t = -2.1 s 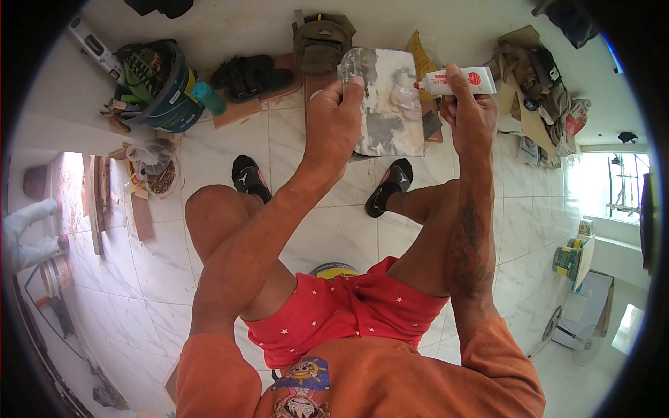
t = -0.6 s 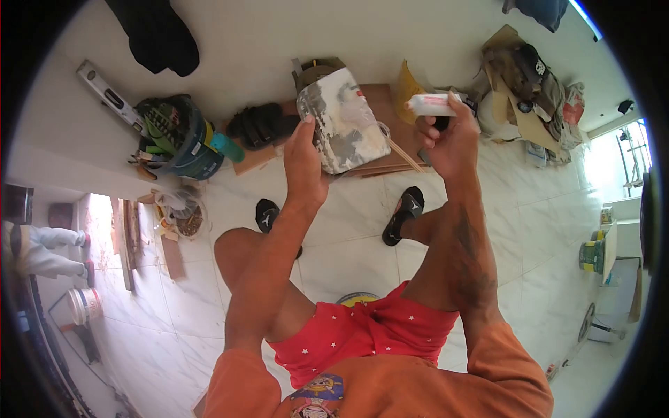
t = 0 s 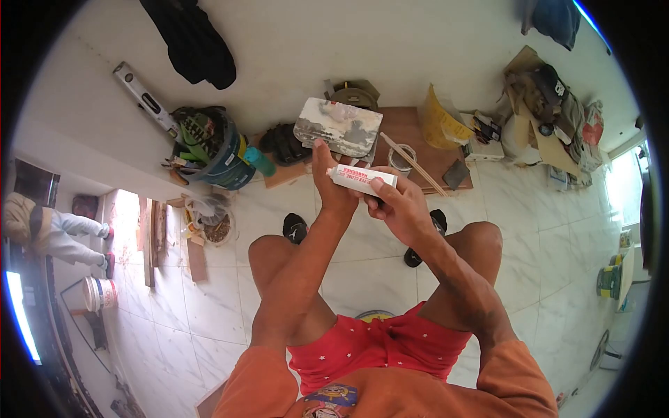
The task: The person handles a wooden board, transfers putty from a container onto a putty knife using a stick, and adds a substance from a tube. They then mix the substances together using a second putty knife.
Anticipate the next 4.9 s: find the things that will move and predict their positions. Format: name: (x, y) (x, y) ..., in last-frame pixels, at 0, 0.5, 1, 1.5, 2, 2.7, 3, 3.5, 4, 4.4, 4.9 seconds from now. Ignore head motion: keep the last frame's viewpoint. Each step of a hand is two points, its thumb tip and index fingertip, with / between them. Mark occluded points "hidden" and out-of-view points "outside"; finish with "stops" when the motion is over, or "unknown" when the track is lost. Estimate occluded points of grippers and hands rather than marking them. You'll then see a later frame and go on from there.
putty-stained metal scraper blade: (339, 126) (343, 133) (329, 130) (374, 133) (380, 139) (381, 142) (383, 142) (383, 143) (376, 145) (374, 149) (368, 148)
dark metal scraper blade: hidden hidden hidden (340, 129) (346, 131) (351, 134) (353, 135) (353, 136) (343, 136) (341, 138) (336, 140)
white hardener tube with red print: (363, 180) (348, 178) (336, 177) (379, 187) (381, 193) (381, 198) (381, 199) (373, 202) (365, 205) stops
small black tube cap: (415, 177) (376, 201) (396, 171) (382, 172) (382, 181) (379, 185) (381, 186) (378, 193) (368, 197) (369, 199) (364, 201)
left hand: (320, 142)/(336, 131) (311, 148)/(328, 146) (306, 137)/(323, 140) (361, 146)/(370, 152) (369, 151)/(369, 160) (368, 156)/(368, 165) (371, 157)/(371, 162) (368, 157)/(368, 164) (361, 161)/(360, 168) (361, 161)/(357, 171) (357, 163)/(351, 174)
right hand: (377, 178)/(365, 172) (352, 198)/(359, 188) (389, 184)/(388, 159) (389, 186)/(384, 162) (393, 193)/(385, 174) (386, 190)/(391, 179) (384, 187)/(394, 184) (379, 190)/(392, 190) (371, 193)/(385, 196) (369, 189)/(385, 204) (365, 195)/(379, 197)

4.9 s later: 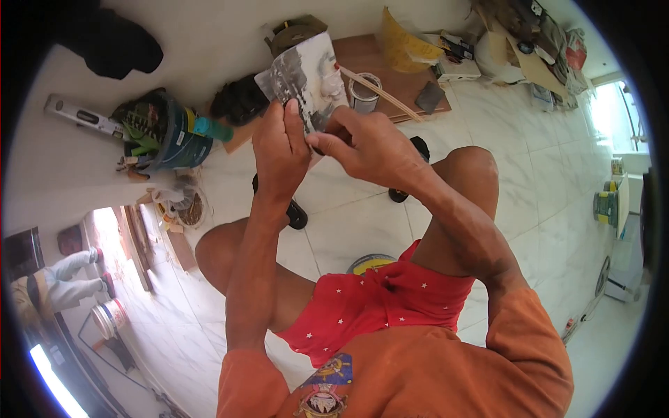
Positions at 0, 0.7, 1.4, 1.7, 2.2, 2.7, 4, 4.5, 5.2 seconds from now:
putty-stained metal scraper blade: (308, 83) (222, 100) (216, 105) (226, 98) (293, 148) (317, 180) (280, 187) (260, 190) (268, 179)
dark metal scraper blade: (264, 84) (239, 130) (228, 149) (251, 81) (312, 131) (353, 165) (416, 177) (362, 163) (470, 231)
white hardener tube with red print: (315, 159) (338, 134) (321, 128) hidden hidden hidden hidden hidden hidden
small black tube cap: (318, 148) (367, 131) (331, 130) hidden hidden hidden hidden hidden hidden
left hand: (297, 104)/(296, 120) (176, 113)/(193, 120) (172, 118)/(186, 106) (194, 110)/(214, 86) (253, 158)/(278, 123) (272, 190)/(305, 161) (255, 199)/(257, 172) (241, 198)/(244, 179) (245, 191)/(243, 168)
right hand: (317, 142)/(337, 139) (363, 124)/(367, 132) (333, 125)/(332, 128) (295, 123)/(291, 109) (309, 208)/(302, 165) (323, 225)/(312, 197) (424, 198)/(419, 170) (371, 169)/(367, 146) (499, 252)/(482, 197)

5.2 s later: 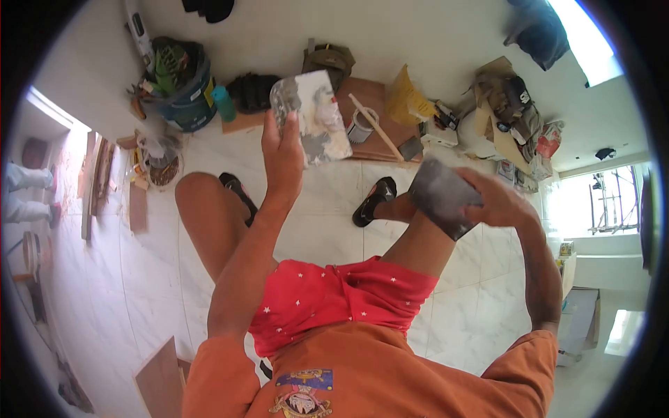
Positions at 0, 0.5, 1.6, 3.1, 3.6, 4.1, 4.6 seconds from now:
dark metal scraper blade: (444, 196) (546, 134) (422, 168) (356, 103) (351, 112) (343, 128) (338, 130)
right hand: (466, 211)/(455, 174) (546, 141)/(535, 123) (435, 174)/(423, 169) (383, 116)/(362, 98) (386, 133)/(363, 112) (375, 160)/(353, 130) (375, 157)/(347, 129)

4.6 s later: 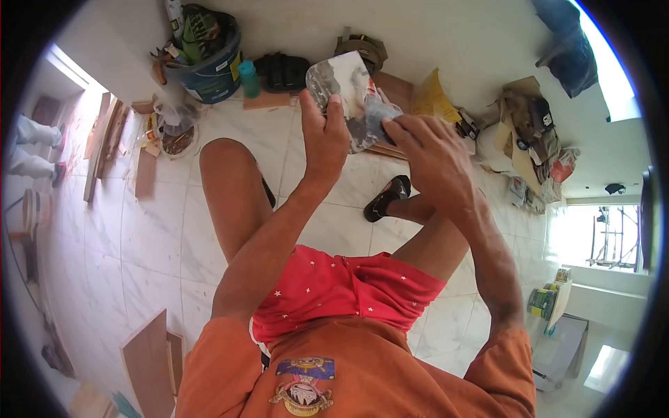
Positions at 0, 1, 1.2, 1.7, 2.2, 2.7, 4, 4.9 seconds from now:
putty-stained metal scraper blade: (348, 101) (347, 111) (347, 114) (349, 114) (354, 115) (355, 111) (353, 94) (345, 98)
dark metal scraper blade: (385, 119) (388, 138) (386, 140) (386, 139) (386, 139) (396, 116) (415, 107) (408, 113)
right hand: (416, 153)/(396, 120) (421, 159)/(403, 134) (418, 170)/(400, 139) (425, 165)/(405, 134) (428, 150)/(405, 131) (435, 131)/(412, 111) (445, 127)/(431, 106) (431, 134)/(417, 112)

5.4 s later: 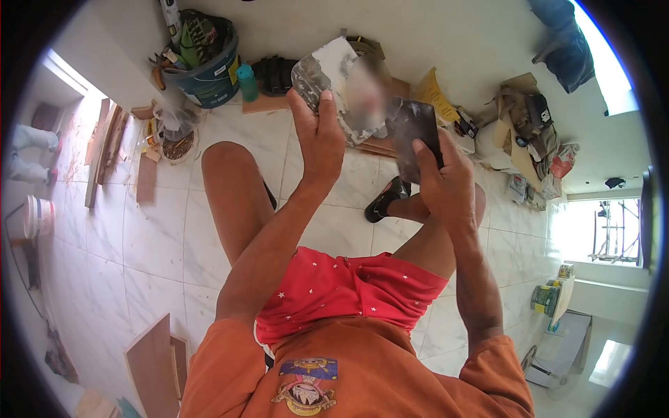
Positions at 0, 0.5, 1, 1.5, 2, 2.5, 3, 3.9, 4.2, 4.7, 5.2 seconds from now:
putty-stained metal scraper blade: (341, 92) (335, 88) (354, 100) (342, 106) (346, 111) (352, 115) (349, 102) (342, 88) (352, 103) (345, 106) (349, 111)
dark metal scraper blade: (414, 139) (394, 144) (391, 109) (382, 126) (388, 137) (390, 137) (427, 132) (395, 133) (403, 114) (386, 129) (386, 131)
left hand: (327, 93)/(320, 81) (330, 96)/(316, 79) (341, 100)/(334, 89) (328, 97)/(329, 93) (331, 98)/(334, 94) (336, 101)/(339, 93) (329, 97)/(326, 89) (340, 104)/(325, 87) (339, 101)/(335, 92) (331, 97)/(331, 94) (335, 98)/(333, 97)
right hand: (422, 143)/(423, 128) (405, 143)/(403, 129) (404, 134)/(396, 108) (413, 157)/(392, 125) (422, 162)/(401, 134) (430, 156)/(406, 133) (436, 135)/(438, 122) (410, 132)/(406, 122) (415, 125)/(410, 110) (420, 151)/(397, 126) (422, 155)/(398, 128)

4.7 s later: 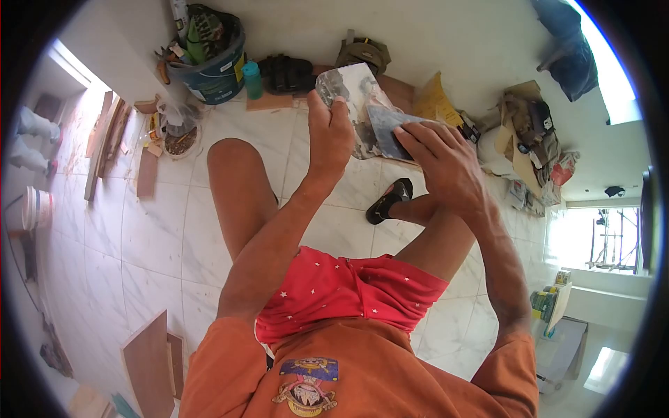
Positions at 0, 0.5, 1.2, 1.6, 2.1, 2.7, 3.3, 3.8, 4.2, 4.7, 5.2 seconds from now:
putty-stained metal scraper blade: (354, 108) (358, 113) (360, 113) (371, 118) (369, 119) (375, 112) (371, 113) (372, 111) (359, 85) (399, 96) (418, 112)
dark metal scraper blade: (395, 133) (395, 135) (401, 134) (414, 113) (413, 136) (462, 120) (421, 127) (413, 132) (456, 153) (407, 160) (412, 157)
left hand: (341, 98)/(341, 95) (345, 100)/(343, 99) (344, 100)/(344, 99) (348, 106)/(355, 94) (349, 104)/(360, 95) (349, 96)/(362, 87) (345, 97)/(361, 89) (349, 95)/(362, 85) (334, 84)/(332, 71) (382, 125)/(372, 96) (403, 137)/(405, 111)
right hand: (427, 156)/(406, 130) (429, 159)/(407, 132) (438, 154)/(417, 130) (442, 134)/(428, 112) (438, 158)/(413, 131) (471, 144)/(467, 121) (440, 147)/(419, 119) (424, 156)/(414, 125) (460, 163)/(456, 152) (413, 163)/(414, 150) (419, 155)/(417, 142)

